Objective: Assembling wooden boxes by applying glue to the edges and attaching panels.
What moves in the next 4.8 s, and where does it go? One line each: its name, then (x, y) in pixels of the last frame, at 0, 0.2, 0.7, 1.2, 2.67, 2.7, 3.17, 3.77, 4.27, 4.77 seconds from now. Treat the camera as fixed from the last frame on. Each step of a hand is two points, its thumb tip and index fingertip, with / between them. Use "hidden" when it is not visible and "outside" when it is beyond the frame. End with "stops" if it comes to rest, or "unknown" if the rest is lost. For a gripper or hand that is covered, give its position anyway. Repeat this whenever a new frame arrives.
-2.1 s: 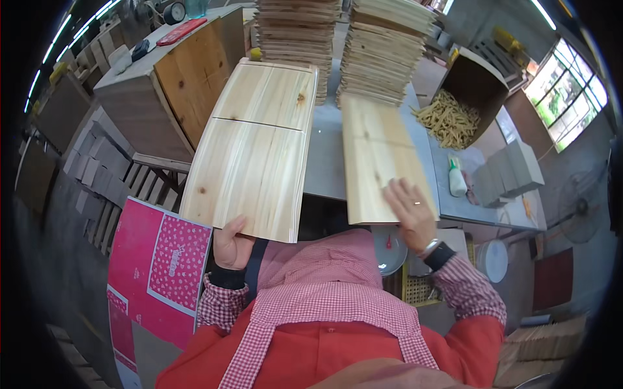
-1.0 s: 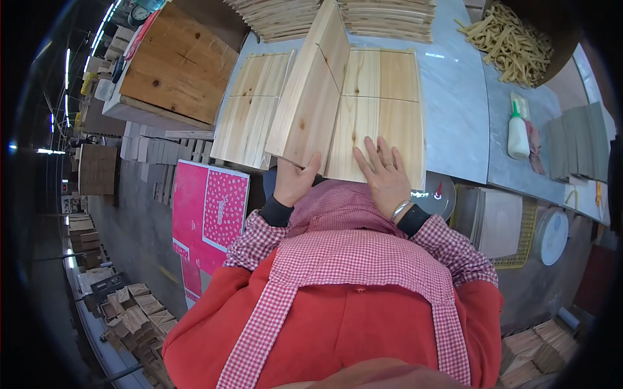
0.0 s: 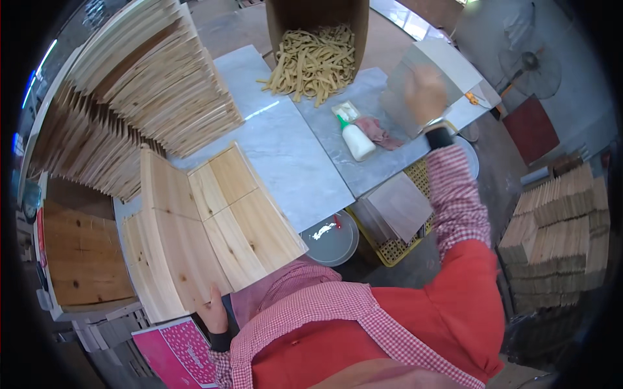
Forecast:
grooved pinkish wooden panel: (180, 231) (181, 228) (180, 236) (176, 236) (185, 228) (180, 231) (185, 237) (182, 240) (187, 236) (187, 242)
thin pale square board: (450, 66) (458, 75) (246, 116) (198, 146) (196, 146) (192, 149) (195, 144) stops
thin brownish square board: (401, 206) (401, 206) (401, 206) hidden hidden hidden (401, 202) (458, 174) (227, 179) (210, 190)
left hand: (213, 286)/(197, 277) (213, 281)/(201, 273) (216, 275)/(216, 273) (215, 279)/(210, 271) (219, 286)/(205, 275) (217, 285)/(202, 274) (212, 276)/(191, 265) (216, 275)/(212, 269) (220, 273)/(221, 280) (224, 278)/(213, 267)
right hand: (407, 78)/(415, 71) (444, 73)/(448, 74) (281, 89)/(267, 81) (205, 131)/(202, 122) (195, 133)/(193, 126) (194, 133)/(191, 127) (415, 200)/(434, 205) (467, 204)/(472, 196) (258, 156)/(254, 146) (234, 165)/(232, 157)

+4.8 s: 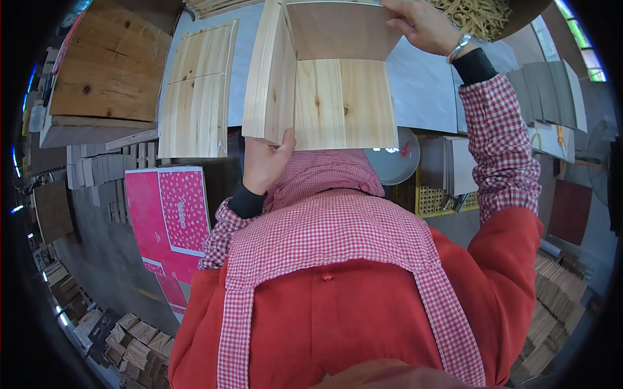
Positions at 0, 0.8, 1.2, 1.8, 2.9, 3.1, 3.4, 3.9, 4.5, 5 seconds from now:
grooved pinkish wooden panel: (273, 73) (277, 68) (279, 61) (286, 47) (286, 47) (286, 47) (279, 55) (258, 68) (259, 65) (258, 71)
grooved wooden panel with glued edges: hidden hidden hidden hidden (545, 49) (488, 61) (458, 74) (439, 69) (427, 60) (427, 58)
thin brownish square board: (343, 31) (340, 32) (339, 34) (358, 31) (403, 21) stops
left hand: (293, 133)/(284, 117) (295, 138)/(285, 118) (297, 137)/(288, 120) outside (405, 40)/(411, 38) outside outside outside outside outside
right hand: (395, 22)/(395, 15) (364, 23)/(373, 8) (363, 23)/(371, 8) (411, 17)/outside (500, 102)/(522, 91) (470, 121)/(483, 108) (446, 131)/(453, 117) (431, 137)/(438, 120) (421, 147)/(425, 115) (414, 140)/(416, 132)

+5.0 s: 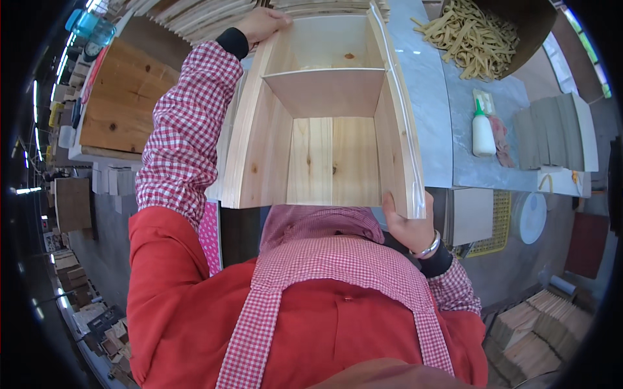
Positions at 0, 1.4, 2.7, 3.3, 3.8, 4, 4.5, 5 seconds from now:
grooved pinkish wooden panel: (259, 126) (260, 147) (264, 150) (248, 205) stops
framed pale wooden panel: (214, 132) (214, 132) (214, 132) (214, 132) (211, 136) (195, 136) (231, 75) (344, 67)
grooved wooden panel with glued edges: (397, 117) (396, 130) (396, 128) (390, 188) stops
thin brownish square board: (326, 93) (340, 88) (338, 89) (333, 87) (333, 87) (333, 87) hidden hidden
left hand: (293, 23)/(295, 25) (299, 67)/(297, 63) (299, 64)/(298, 64) (184, 148)/(175, 145) (200, 171)/(210, 159) (198, 162)/(196, 151) (228, 176)/(217, 145) (266, 196)/(218, 163)
right hand: (387, 195)/(390, 188) (394, 194)/(398, 182) (393, 189)/(399, 172) (402, 201)/(412, 177) (472, 197)/(484, 175) (465, 208)/(480, 183) (319, 243)/(256, 237) (411, 174)/(363, 138)

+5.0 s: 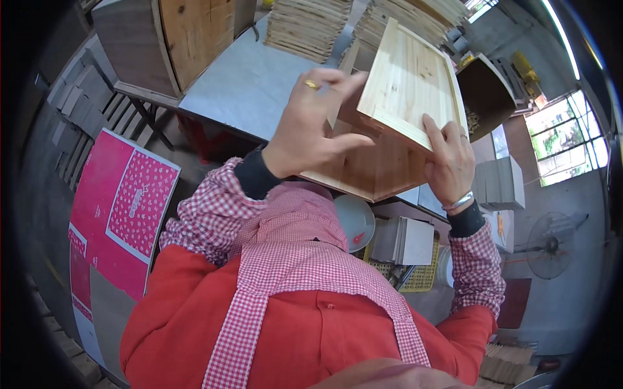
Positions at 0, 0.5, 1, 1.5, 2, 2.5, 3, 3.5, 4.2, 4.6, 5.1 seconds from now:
framed pale wooden panel: (414, 88) (390, 96) (386, 99) (386, 101) (402, 110) (402, 113) (386, 102) stops
tan rubber band: hidden hidden hidden hidden hidden hidden hidden (418, 132) (473, 106) (400, 174) (362, 190)
left hand: (360, 129)/(369, 81) (337, 133)/(342, 100) (334, 132)/(339, 105) (323, 127)/(331, 101) (316, 121)/(327, 99) (307, 124)/(320, 102) (264, 116)/(265, 99) (256, 132)/(252, 119) (300, 100)/(302, 74) (378, 162)/(410, 121) (321, 194)/(313, 176)
right hand: (439, 151)/(430, 118) (422, 155)/(408, 125) (416, 154)/(404, 125) (407, 150)/(398, 123) (426, 172)/(445, 150) (426, 178)/(431, 163) (423, 122)/(422, 124) (419, 135)/(424, 137) (473, 101)/(473, 101) (414, 161)/(415, 153) (402, 209)/(410, 206)

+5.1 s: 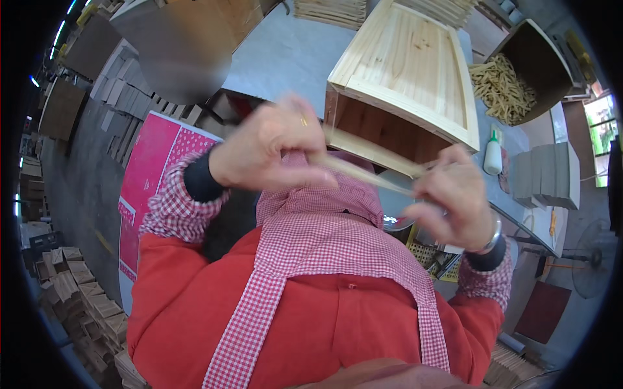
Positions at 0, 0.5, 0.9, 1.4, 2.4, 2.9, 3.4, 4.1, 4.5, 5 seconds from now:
tan rubber band: (370, 165) (422, 186) (410, 153) (392, 112) (415, 70) hidden hidden (425, 50) stops
tan rubber band: hidden hidden hidden hidden hidden hidden hidden (454, 90) (494, 134) (368, 217)
left hand: (322, 168)/(312, 148) (304, 149)/(301, 137) (305, 137)/(312, 125) (408, 153)/(431, 149) (407, 130)/(421, 92) (341, 101)/(351, 70) (321, 74)/(336, 53) (279, 139)/(277, 116) (304, 162)/(312, 123) (358, 229)/(357, 216)
right hand: (420, 192)/(431, 190) (447, 192)/(449, 195) (437, 168)/(440, 168) (443, 159)/(449, 152) (468, 74)/(468, 66) (406, 16)/(409, 14) (494, 84)/(498, 88) (452, 101)/(456, 101) (493, 136)/(495, 140) (387, 222)/(398, 216)

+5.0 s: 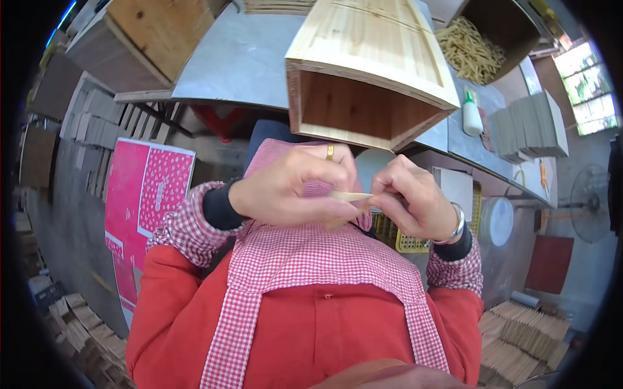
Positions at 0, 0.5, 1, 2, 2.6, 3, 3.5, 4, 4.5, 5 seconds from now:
framed pale wooden panel: (370, 44) (370, 44) (370, 44) (364, 46) (356, 61) (349, 26) (336, 29) (346, 32) (388, 34) (342, 40)
grooved wooden panel with glued edges: (417, 122) (417, 122) (417, 122) (417, 122) (420, 76) (420, 46) (418, 12) (398, 31) hidden hidden
tan rubber band: (380, 14) (380, 14) (380, 14) (380, 14) (378, 0) (357, 43) (356, 53) (400, 55) (391, 45) (318, 52)
tan rubber band: (350, 199) (344, 127) (269, 86) (372, 25) (367, 4) (343, 47) (331, 60) (333, 77) (378, 50) (336, 59)
left hand: (341, 214)/(338, 201) (259, 118)/(262, 109) (266, 137)/(283, 125) (338, 6)/(326, 17) outside outside/(287, 8) (264, 15)/(261, 35) outside (464, 4)/outside outside
right hand: (373, 201)/(383, 192) (446, 151)/(450, 157) (410, 152)/(414, 156) (426, 21)/(421, 38) outside (388, 27)/(421, 14) (379, 47)/(409, 28) (386, 57)/(376, 66) (412, 79)/(407, 82) outside

